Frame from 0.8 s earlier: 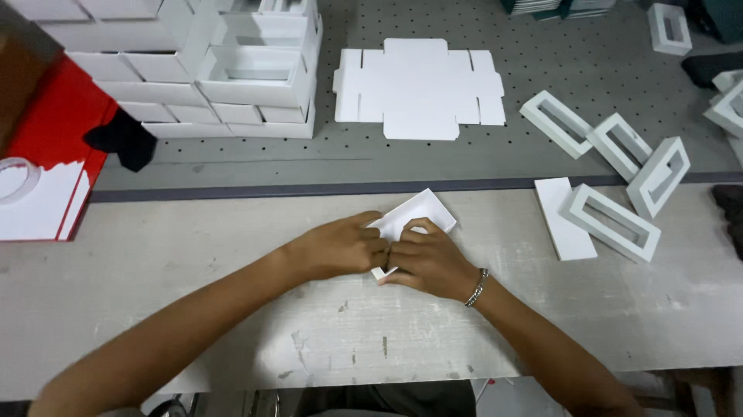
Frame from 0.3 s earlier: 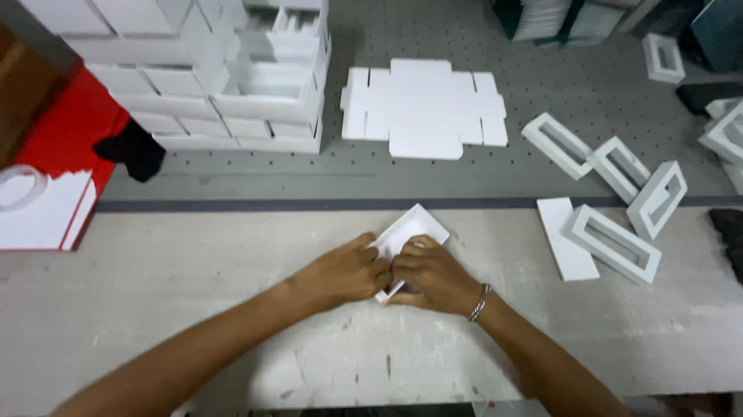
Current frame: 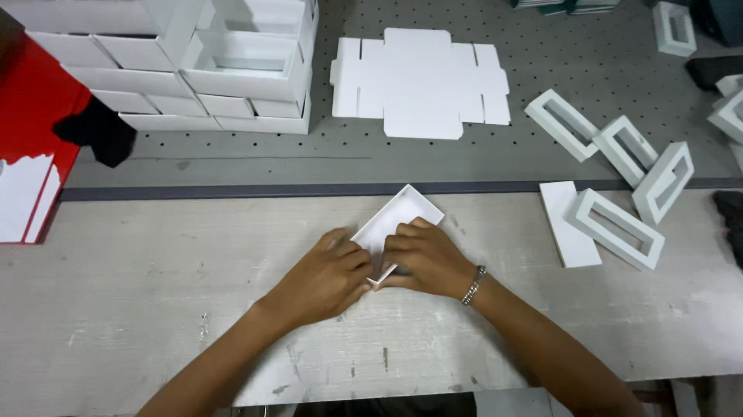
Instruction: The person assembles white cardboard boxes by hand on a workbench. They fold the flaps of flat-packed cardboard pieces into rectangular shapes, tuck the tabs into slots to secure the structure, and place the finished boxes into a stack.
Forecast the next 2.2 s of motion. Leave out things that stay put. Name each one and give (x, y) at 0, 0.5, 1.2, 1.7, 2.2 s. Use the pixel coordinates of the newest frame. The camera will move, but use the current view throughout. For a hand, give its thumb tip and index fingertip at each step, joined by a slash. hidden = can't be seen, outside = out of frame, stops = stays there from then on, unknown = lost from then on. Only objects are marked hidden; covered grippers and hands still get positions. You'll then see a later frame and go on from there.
white cardboard box: (392, 234) (389, 238) (396, 233) (405, 232) (375, 232)
left hand: (371, 287)/(368, 278) (375, 294)/(376, 282) (390, 279)/(376, 265) (395, 286)/(381, 259) (365, 259)/(348, 255)
right hand: (378, 287)/(387, 267) (377, 286)/(386, 267) (373, 277)/(387, 256) (372, 270)/(393, 256) (398, 266)/(405, 259)

